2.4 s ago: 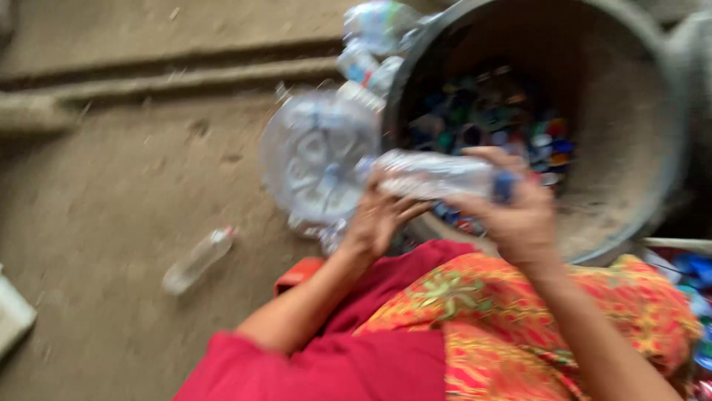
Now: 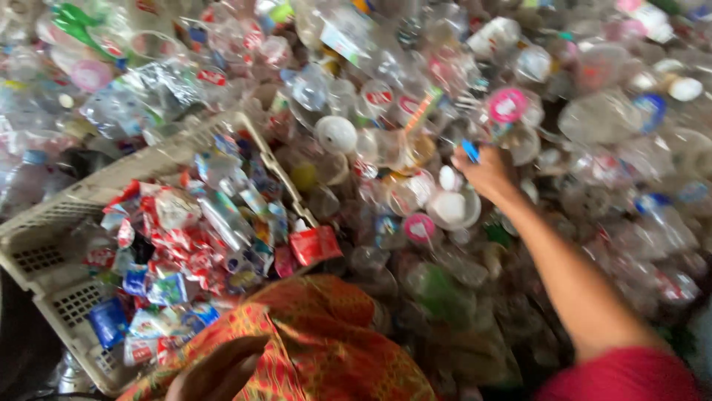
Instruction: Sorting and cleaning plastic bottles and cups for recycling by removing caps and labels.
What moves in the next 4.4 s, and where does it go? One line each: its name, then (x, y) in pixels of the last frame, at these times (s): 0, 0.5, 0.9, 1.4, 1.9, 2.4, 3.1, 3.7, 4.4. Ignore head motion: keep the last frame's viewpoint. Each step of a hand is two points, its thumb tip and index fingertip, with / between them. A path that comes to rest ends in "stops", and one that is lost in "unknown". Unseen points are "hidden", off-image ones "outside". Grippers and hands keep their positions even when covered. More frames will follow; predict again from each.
blue utility knife: (469, 150) (412, 82) (410, 107) (338, 255) (255, 161) (287, 223) outside outside outside
large clear Le Minerale bottle: (354, 39) (360, 55) (364, 68) (259, 288) (150, 337) outside outside outside outside
light blue bottle cap: hidden hidden hidden (226, 119) (229, 209) (268, 260) outside hidden hidden
Le Minerale bottle label: (346, 39) (354, 55) (359, 65) (282, 351) outside outside outside outside outside
right hand: (460, 157)/(465, 163) (406, 101)/(415, 69) (402, 127)/(419, 106) (325, 245)/(284, 233) (215, 191)/(224, 185) (254, 248)/(265, 247) outside outside outside

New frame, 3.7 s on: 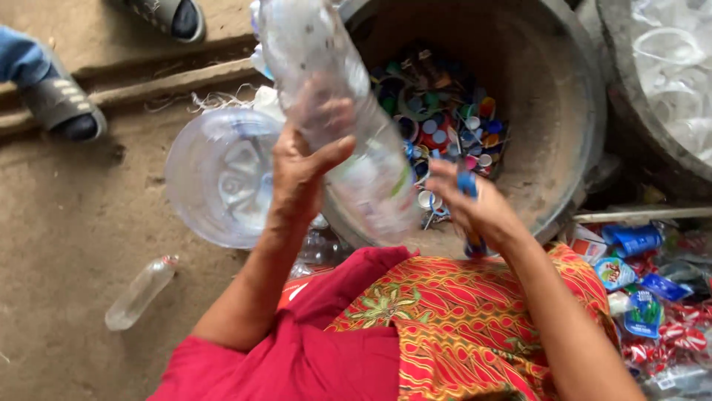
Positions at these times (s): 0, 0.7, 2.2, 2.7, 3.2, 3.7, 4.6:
blue utility knife: (471, 209) (416, 133) outside outside outside outside outside
large clear Le Minerale bottle: (337, 123) (343, 145) outside outside outside outside hidden
Le Minerale bottle label: (370, 184) (345, 142) outside outside outside outside hidden
left hand: (352, 146)/(317, 84) (279, 186)/(328, 176) outside outside outside outside outside
right hand: (443, 193)/(437, 166) (365, 178)/(370, 78) outside outside outside outside outside

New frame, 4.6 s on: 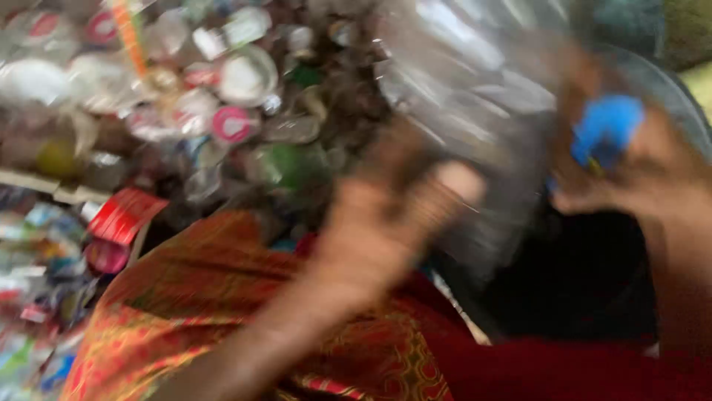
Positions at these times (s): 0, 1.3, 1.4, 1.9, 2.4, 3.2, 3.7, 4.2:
blue utility knife: (602, 134) (348, 112) (348, 127) (260, 356) outside outside outside outside
clear plastic Vit cup: hidden (309, 105) (308, 101) (145, 319) outside outside outside outside
red Vit film lid: hidden hidden (290, 103) (139, 314) outside outside outside outside
left hand: (459, 203)/(451, 131) (141, 358)/(157, 330) (181, 338)/(188, 307) (159, 382)/(68, 330) outside outside outside outside
right hand: (568, 215)/(563, 162) (321, 101)/(334, 103) (323, 99)/(324, 101) (210, 300)/(216, 304) outside outside outside outside

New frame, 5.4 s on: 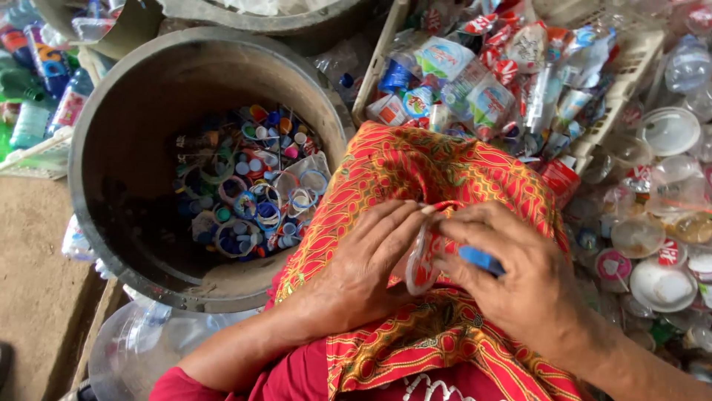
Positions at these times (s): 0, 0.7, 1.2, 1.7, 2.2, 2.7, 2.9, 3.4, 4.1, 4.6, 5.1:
blue utility knife: (481, 260) (529, 260) (562, 168) (584, 113) (530, 134) (514, 158) (543, 188) (556, 145) (385, 32) (525, 149) (693, 397)
clear plastic Vit cup: (417, 254) (431, 215) (497, 130) (466, 128) (468, 130) (457, 139) (465, 134) (438, 129) (325, 14) hidden hidden
red Vit film lid: (428, 253) (462, 234) (512, 162) hidden hidden hidden hidden hidden hidden hidden hidden
left hand: (423, 289)/(430, 210) (425, 255)/(432, 181) (489, 171)/(495, 159) (455, 171)/(463, 152) (448, 160)/(467, 133) (448, 175)/(446, 158) (459, 169)/(452, 158) (431, 162)/(434, 159) (335, 41)/(336, 38) (253, 13)/(239, 15) (315, 62)/(310, 50)
right hand: (439, 268)/(442, 234) (467, 269)/(476, 238) (508, 158)/(515, 150) (566, 81)/(580, 74) (492, 123)/(493, 112) (516, 166)/(513, 146) (513, 171)/(506, 166) (486, 114)/(479, 115) (358, 17)/(364, 15) (549, 111)/(518, 107) outside/(707, 388)

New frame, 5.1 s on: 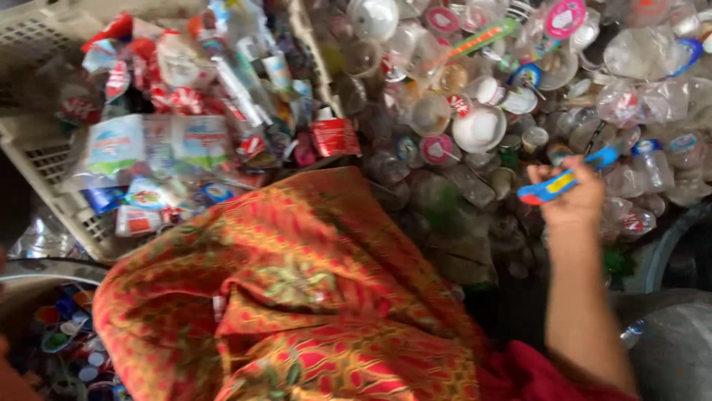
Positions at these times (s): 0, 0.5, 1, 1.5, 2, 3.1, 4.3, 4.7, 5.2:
blue utility knife: (567, 178) (396, 152) (473, 143) (348, 208) (319, 179) (279, 314) (282, 269) (278, 165) (237, 132)
blue-rimmed clear plastic cup: hidden hidden (435, 133) (298, 247) (269, 253) (220, 328) (232, 297) (239, 269) (237, 199)
left hand: (41, 249)/(29, 238) (115, 310)/(111, 290) (142, 303)/(136, 255) (287, 275)/(268, 232) (249, 281)/(258, 278) (192, 342)/(201, 297) (234, 304)/(216, 293) (214, 279)/(216, 283) (234, 201)/(228, 208)
right hand: (571, 160)/(569, 163) (410, 158)/(408, 132) (456, 139)/(463, 139) (335, 236)/(332, 229) (281, 212)/(282, 187) (237, 293)/(219, 290) (237, 272)/(223, 263) (236, 198)/(244, 188) (202, 166)/(209, 162)

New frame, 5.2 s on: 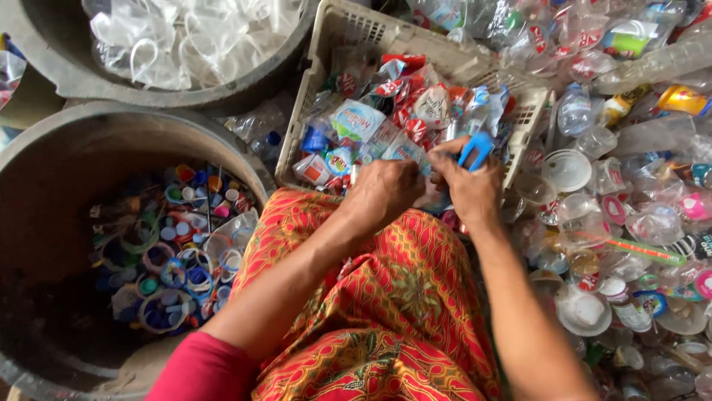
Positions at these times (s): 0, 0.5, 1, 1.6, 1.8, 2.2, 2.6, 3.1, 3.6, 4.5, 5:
blue utility knife: (475, 153) (471, 128) (464, 118) (462, 141) (462, 148) (468, 154) (464, 181) (457, 161) (450, 160) (477, 177) (478, 198)
blue-rimmed clear plastic cup: (426, 189) (394, 156) (394, 135) (398, 151) (403, 172) (413, 161) (420, 155) (423, 153) (433, 155) (446, 163) (442, 162)
left hand: (424, 189)/(409, 190) (377, 139)/(381, 150) (381, 118)/(383, 126) (393, 122)/(396, 139) (393, 150)/(400, 151) (415, 170)/(423, 134) (415, 168)/(409, 164) (417, 167)/(419, 168) (428, 164)/(424, 172) (436, 182)/(440, 180) (432, 186)/(442, 169)
right hand: (430, 154)/(435, 155) (450, 129)/(463, 135) (450, 125)/(465, 99) (419, 143)/(432, 129) (414, 168)/(425, 144) (435, 153)/(441, 152) (468, 164)/(463, 159) (455, 197)/(451, 185) (461, 205)/(457, 195) (459, 174)/(461, 166) (467, 181)/(468, 177)

